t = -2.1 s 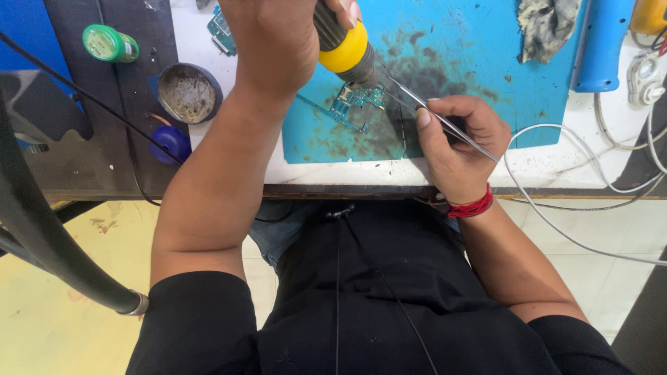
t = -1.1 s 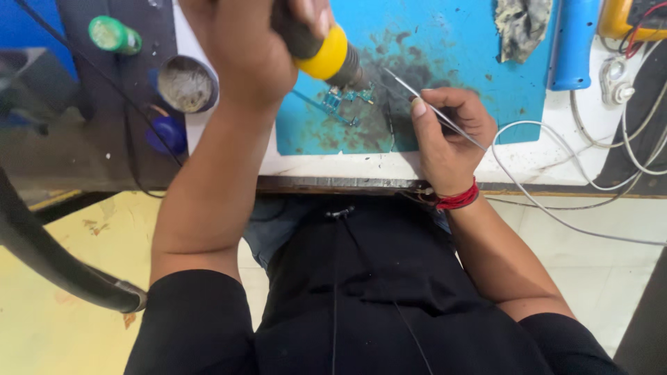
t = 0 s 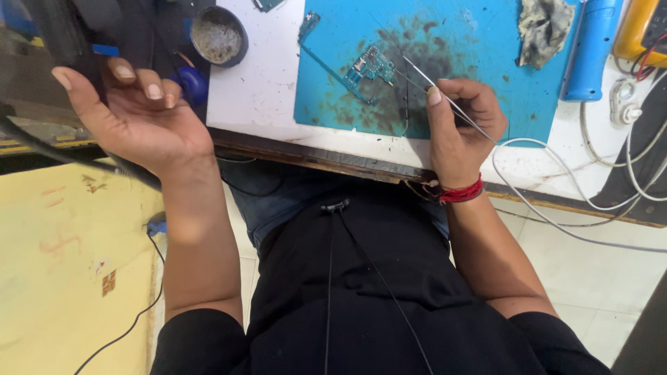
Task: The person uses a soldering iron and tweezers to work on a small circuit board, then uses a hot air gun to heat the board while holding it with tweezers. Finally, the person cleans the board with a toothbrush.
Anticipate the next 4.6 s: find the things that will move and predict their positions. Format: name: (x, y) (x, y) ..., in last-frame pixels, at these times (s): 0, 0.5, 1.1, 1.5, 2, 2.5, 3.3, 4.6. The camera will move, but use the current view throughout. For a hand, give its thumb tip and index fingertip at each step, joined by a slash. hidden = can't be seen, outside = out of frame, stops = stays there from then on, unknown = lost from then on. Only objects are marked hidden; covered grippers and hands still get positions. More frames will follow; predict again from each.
metal tweezers: (448, 100) (451, 89) (450, 80) (451, 82) (471, 48) (497, 4) stops
white and red toothbrush: hidden hidden hidden hidden hidden hidden (514, 123) (497, 86)
left hand: (54, 93)/(76, 55) (126, 130)/(183, 109) (370, 99)/(354, 48) (361, 93)/(356, 36) (359, 95)/(357, 54) (362, 95)/(352, 54) (381, 108)/(363, 56) (390, 106)/(370, 57)
right hand: (436, 93)/(444, 86) (439, 90)/(447, 79) (449, 88)/(454, 70) (451, 86)/(455, 71) unknown

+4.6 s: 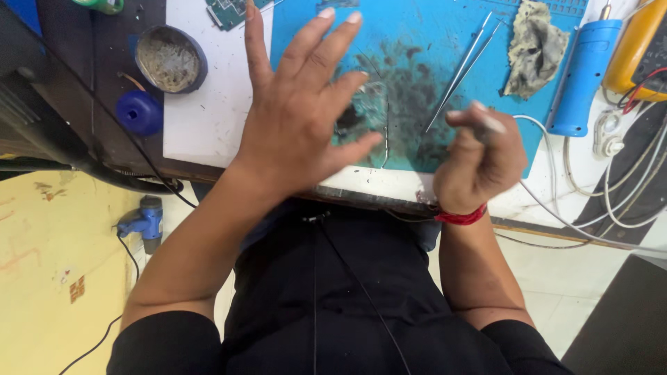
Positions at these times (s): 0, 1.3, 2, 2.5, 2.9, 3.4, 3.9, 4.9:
small green circuit board with thin arm: (367, 102) (363, 90) (366, 93) (367, 88) (364, 87) stops
white and red toothbrush: (486, 124) (411, 89) (418, 96) (427, 94) (412, 109) (406, 114) (446, 91) (406, 128)
left hand: (377, 135)/(359, 86) (333, 100)/(338, 89) (326, 99)/(341, 89) (329, 98)/(341, 87) (349, 110)/(343, 86) (345, 107)/(339, 88) (339, 101)/(338, 90) (353, 109)/(340, 86)
right hand: (467, 124)/(472, 103) (427, 104)/(418, 94) (440, 108)/(425, 100) (439, 105)/(429, 102) (430, 117)/(420, 114) (426, 117)/(418, 117) (448, 104)/(443, 99) (418, 158)/(409, 133)

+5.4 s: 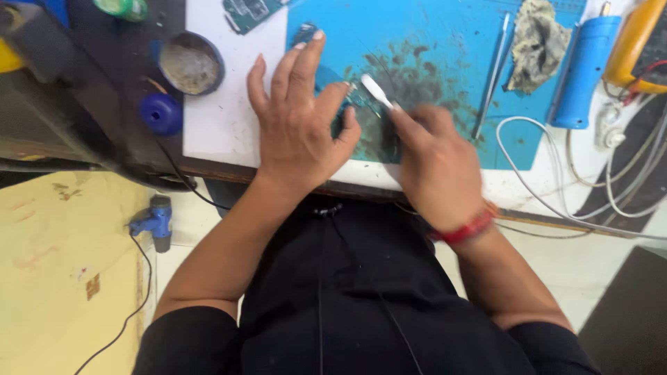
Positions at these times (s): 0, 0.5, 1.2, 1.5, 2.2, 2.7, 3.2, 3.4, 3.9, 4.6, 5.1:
metal tweezers: (493, 75) (493, 75) (493, 75) (493, 75) (425, 137) (285, 93) (311, 73) stops
small green circuit board with thin arm: (357, 96) (356, 91) (363, 88) (363, 84) (358, 86) (358, 86) (358, 81) (358, 82) (359, 87) (359, 78) (360, 84)
white and red toothbrush: (396, 110) (400, 120) (411, 122) (394, 78) (482, 171) (456, 96) (417, 113) (407, 102) (398, 96) (415, 101) (403, 94)
left hand: (345, 112)/(336, 95) (346, 109)/(340, 92) (337, 110)/(341, 92) (330, 110)/(337, 91) (374, 157)/(386, 120) (332, 100)/(323, 89) (340, 74)/(328, 63) stops
right hand: (407, 139)/(390, 105) (409, 145)/(393, 115) (419, 141)/(402, 112) (406, 113)/(405, 89) (460, 162)/(493, 154) (449, 115)/(453, 88) (413, 123)/(415, 105) (413, 121)/(411, 103) (410, 114)/(405, 98) stops

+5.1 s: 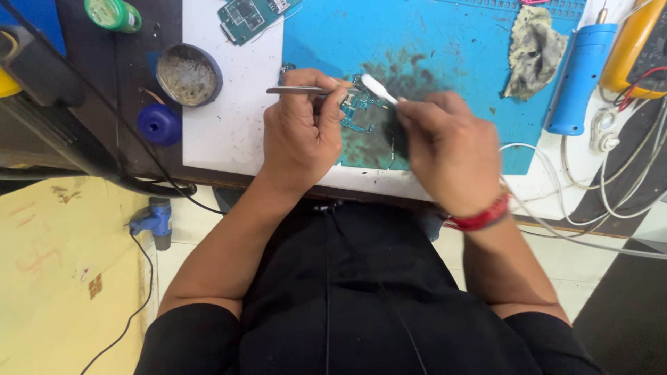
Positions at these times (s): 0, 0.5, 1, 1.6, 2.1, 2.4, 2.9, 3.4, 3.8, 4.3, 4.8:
metal tweezers: (311, 91) (310, 90) (308, 89) (308, 90) (307, 94) (304, 88) (231, 94) (270, 133) (276, 128) (294, 87) (295, 88)
small green circuit board with thin arm: (360, 97) (358, 97) (356, 92) (356, 96) (355, 97) (353, 96) (354, 100) (365, 107) (349, 87) stops
white and red toothbrush: (402, 105) (397, 103) (412, 108) (404, 100) (408, 108) (395, 95) (378, 84) (398, 93) (402, 79) (385, 111) (391, 114)
left hand: (341, 89)/(327, 80) (340, 89)/(325, 80) (337, 88)/(323, 79) (338, 90)/(322, 81) (336, 91)/(320, 82) (333, 89)/(318, 80) (257, 88)/(239, 75) (306, 117)/(292, 99) (320, 111)/(313, 91) (337, 87)/(328, 89) (341, 87)/(330, 88)
right hand: (413, 121)/(406, 110) (410, 117)/(405, 109) (409, 116)/(406, 109) (416, 118)/(414, 110) (406, 111)/(403, 105) (401, 104)/(396, 96) (358, 135)/(379, 73) (365, 135)/(388, 80) (391, 96)/(396, 65) (396, 117)/(386, 107) (402, 115)/(388, 107)

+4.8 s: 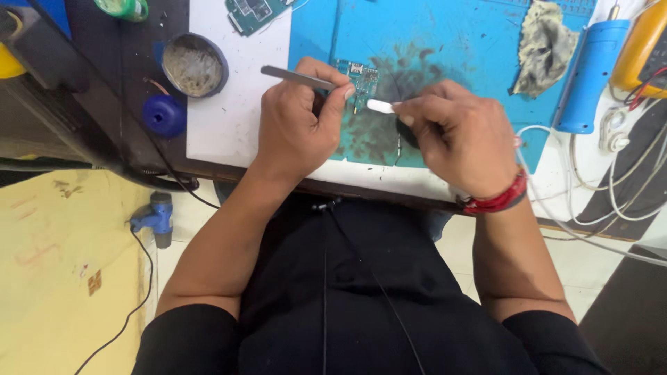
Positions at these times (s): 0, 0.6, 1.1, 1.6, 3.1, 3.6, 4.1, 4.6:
metal tweezers: (306, 80) (310, 84) (308, 82) (309, 77) (297, 74) (299, 77) (296, 74) (292, 73)
white and red toothbrush: (402, 110) (405, 105) (405, 107) (399, 110) (411, 106) (387, 103) (403, 105) (392, 105)

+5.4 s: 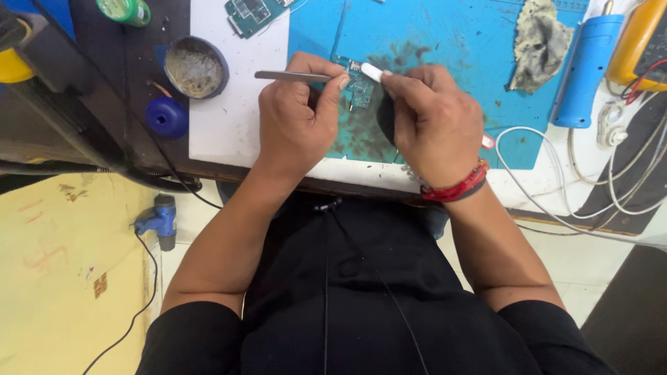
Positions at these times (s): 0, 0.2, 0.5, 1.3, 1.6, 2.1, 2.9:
white and red toothbrush: (394, 82) (401, 96) (399, 94) (386, 85) (382, 83) (396, 94) (395, 94)

